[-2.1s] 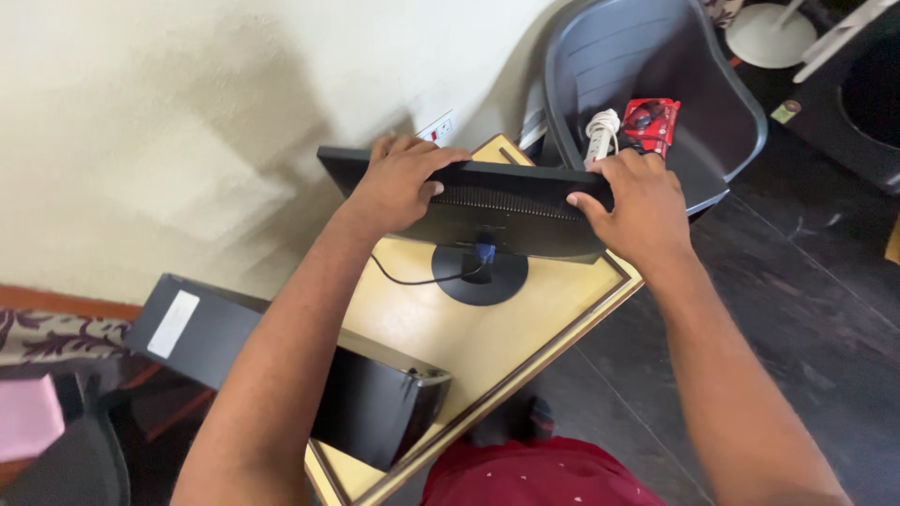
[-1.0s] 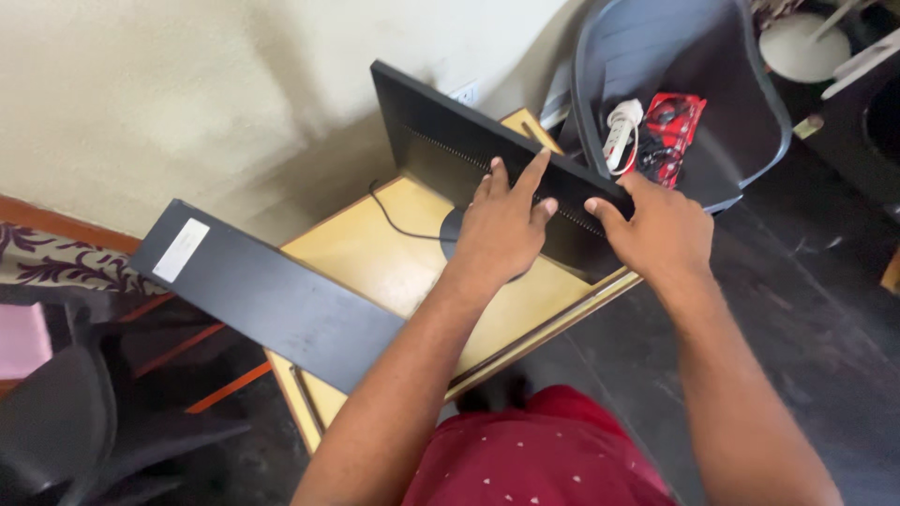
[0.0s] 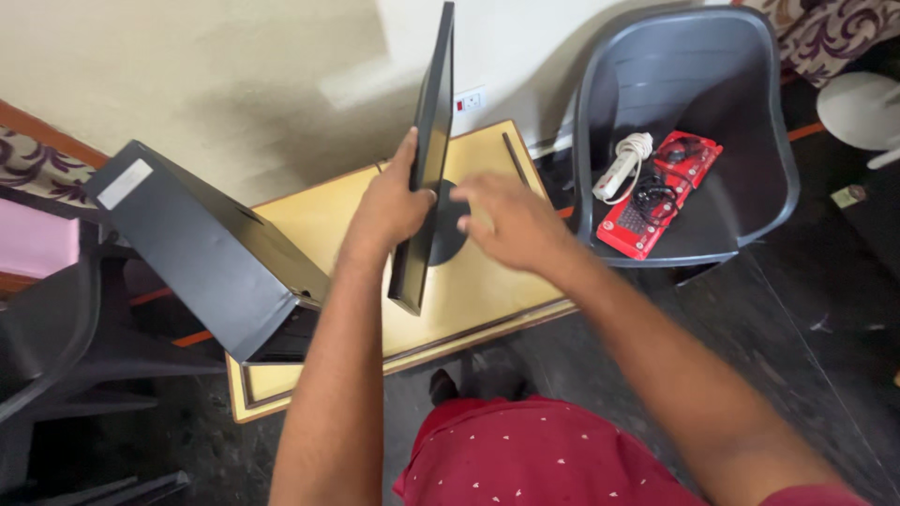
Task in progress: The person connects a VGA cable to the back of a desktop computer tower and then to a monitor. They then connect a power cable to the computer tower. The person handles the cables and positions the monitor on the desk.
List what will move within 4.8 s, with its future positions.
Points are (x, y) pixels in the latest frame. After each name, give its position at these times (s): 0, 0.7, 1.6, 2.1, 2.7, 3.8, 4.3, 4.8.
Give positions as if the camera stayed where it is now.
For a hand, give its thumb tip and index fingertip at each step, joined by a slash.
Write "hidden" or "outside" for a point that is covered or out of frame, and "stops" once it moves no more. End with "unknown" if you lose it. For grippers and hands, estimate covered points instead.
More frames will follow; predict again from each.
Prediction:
black computer monitor: (429, 176) (448, 156) (439, 165) (445, 167) (454, 173) stops
black computer tower: (208, 256) (208, 256) (216, 240) (229, 249) (231, 236) (283, 294) (283, 294) hidden
left hand: (427, 197)/(408, 129) (394, 182)/(417, 133) (323, 247)/(272, 207) (326, 262)/(235, 235) (324, 254)/(216, 249) (584, 287)/(572, 246) (752, 274)/(752, 235) (788, 235)/(784, 203)
right hand: (465, 226)/(456, 192) (465, 133)/(453, 100) (467, 141)/(463, 114) (480, 150)/(456, 105) (334, 322)/(327, 257) (589, 295)/(584, 260) (779, 269)/(776, 240) (847, 243)/(841, 222)

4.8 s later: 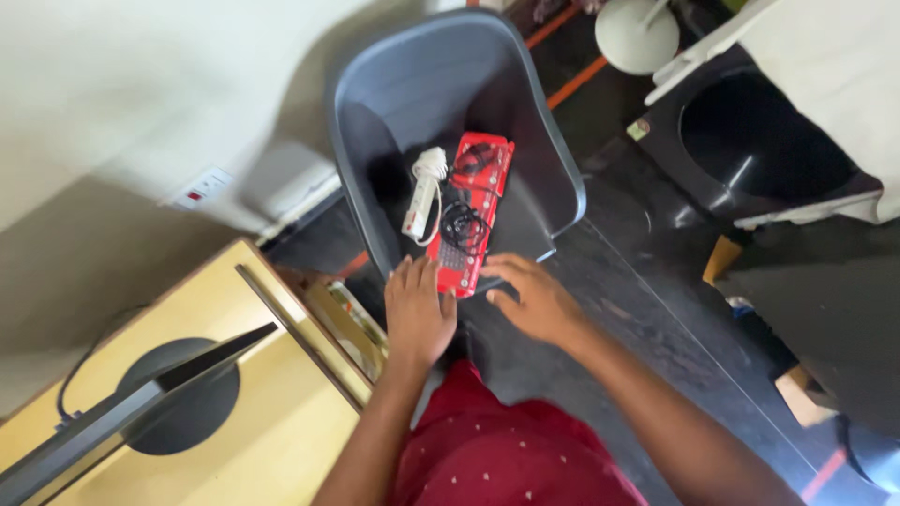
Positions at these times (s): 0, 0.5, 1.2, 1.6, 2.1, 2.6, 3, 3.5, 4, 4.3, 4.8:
black power cable: (463, 229) (463, 229) (452, 219) (456, 232) (465, 244) (473, 234) (459, 217) (445, 241) (439, 370) (412, 451) outside
left hand: (450, 292)/(433, 257) (463, 245)/(449, 220) (464, 237)/(446, 207) (460, 242)/(447, 207) (453, 229)/(450, 222) (457, 213)/(455, 208) (455, 203)/(452, 196) (450, 250)/(440, 234) (444, 417)/(412, 389) outside/(372, 505) outside
right hand: (491, 297)/(483, 271) (504, 226)/(495, 208) (479, 207)/(469, 196) (477, 213)/(467, 192) (485, 214)/(474, 198) (479, 217)/(471, 192) (471, 208)/(469, 188) (456, 240)/(464, 223) (448, 400)/(443, 376) outside/(407, 493) outside

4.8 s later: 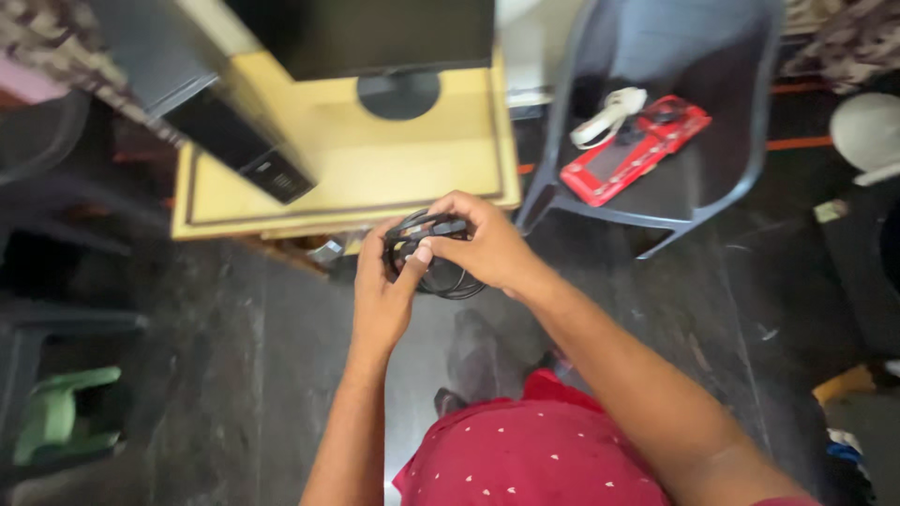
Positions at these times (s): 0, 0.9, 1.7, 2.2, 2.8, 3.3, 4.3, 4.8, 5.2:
black power cable: (433, 256) (151, 296) (37, 129) (21, 134) (59, 133) (79, 141) (83, 149) (88, 151) (106, 167)
left hand: (425, 249)/(409, 218) (139, 301)/(133, 276) (12, 124)/(34, 114) (10, 102)/(39, 105) (37, 95)/(68, 102) (72, 109)/(100, 125) (61, 106)/(87, 118) (74, 129)/(101, 101) (84, 136)/(123, 142)
right hand: (428, 245)/(429, 224) (144, 269)/(133, 259) (27, 104)/(26, 97) (10, 107)/(23, 97) (81, 105)/(93, 99) (72, 89)/(86, 90) (131, 125)/(145, 105) (117, 96)/(122, 98) (129, 117)/(133, 120)

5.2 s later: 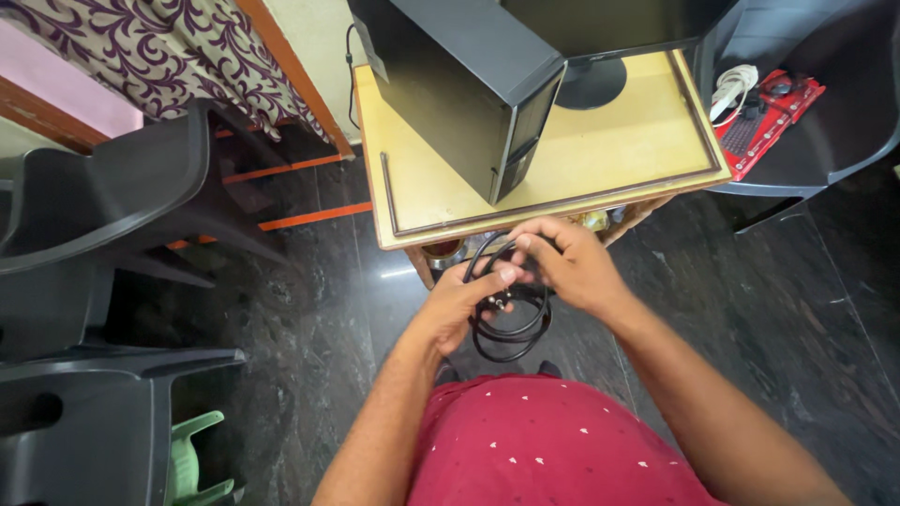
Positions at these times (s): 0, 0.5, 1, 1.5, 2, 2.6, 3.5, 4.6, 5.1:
black power cable: (509, 298) (501, 266) (495, 264) (510, 297) (513, 272) (563, 286) (575, 350) (542, 327) (531, 334)
left hand: (506, 273)/(515, 268) (495, 257)/(509, 252) (490, 249)/(496, 234) (499, 294)/(511, 288) (523, 378)/(531, 391) (472, 281)/(463, 268) (541, 360)/(530, 334) (508, 316)/(529, 269) (521, 340)/(543, 280)
right hand: (525, 242)/(514, 242) (553, 232)/(539, 230) (552, 265)/(535, 263) (534, 323)/(517, 291) (522, 277)/(503, 240) (605, 221)/(586, 238) (534, 331)/(528, 292) (556, 281)/(551, 282) (543, 297)/(537, 300)

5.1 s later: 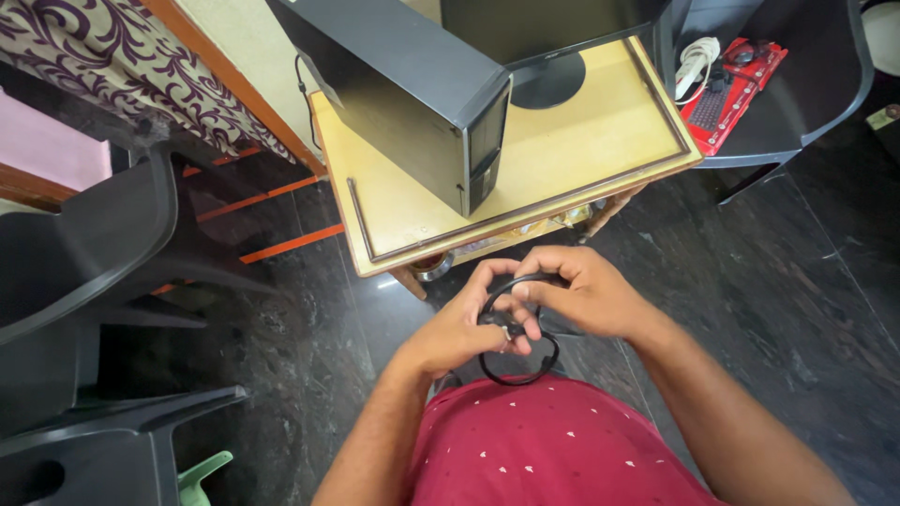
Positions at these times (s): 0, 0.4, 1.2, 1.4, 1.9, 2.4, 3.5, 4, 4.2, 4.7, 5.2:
black power cable: (516, 330) (518, 331) (526, 333) (519, 321) (526, 306) (488, 294) (468, 257) (461, 220) (442, 193) (473, 254) (399, 242)
left hand: (505, 338)/(524, 275) (482, 334)/(515, 296) (490, 340)/(526, 307) (512, 327)/(541, 306) (406, 264)/(398, 256) (398, 305)/(391, 282) (358, 261)/(377, 279) (369, 279)/(374, 291) (419, 285)/(411, 281) (411, 243)/(419, 258) (171, 288)/(205, 302)
right hand: (525, 292)/(519, 295) (519, 293)/(513, 294) (530, 289)/(525, 296) (526, 305)/(523, 307) (600, 231)/(596, 231) (556, 237)/(552, 237) (540, 269)/(547, 267) (537, 267)/(557, 288) (508, 263)/(525, 289) (512, 289)/(534, 304) (581, 255)/(589, 259)

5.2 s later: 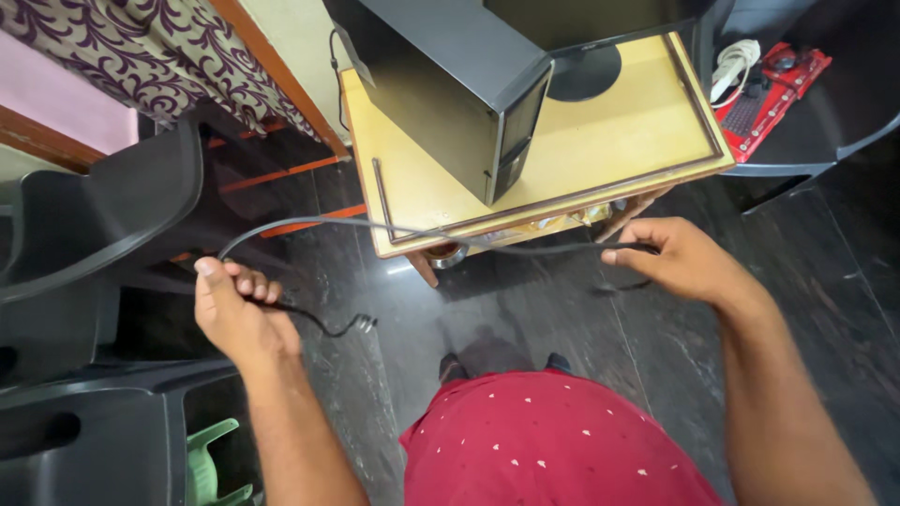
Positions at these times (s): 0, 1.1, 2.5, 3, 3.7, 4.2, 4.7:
black power cable: (429, 233) (326, 282) (150, 106) (143, 15) outside outside outside
left hand: (204, 262)/(236, 279) (192, 263)/(210, 245) (133, 118)/(155, 107) (119, 47)/(131, 24) outside outside outside
right hand: (612, 260)/(620, 264) (405, 303)/(421, 325) (201, 81)/(173, 66) outside outside outside outside

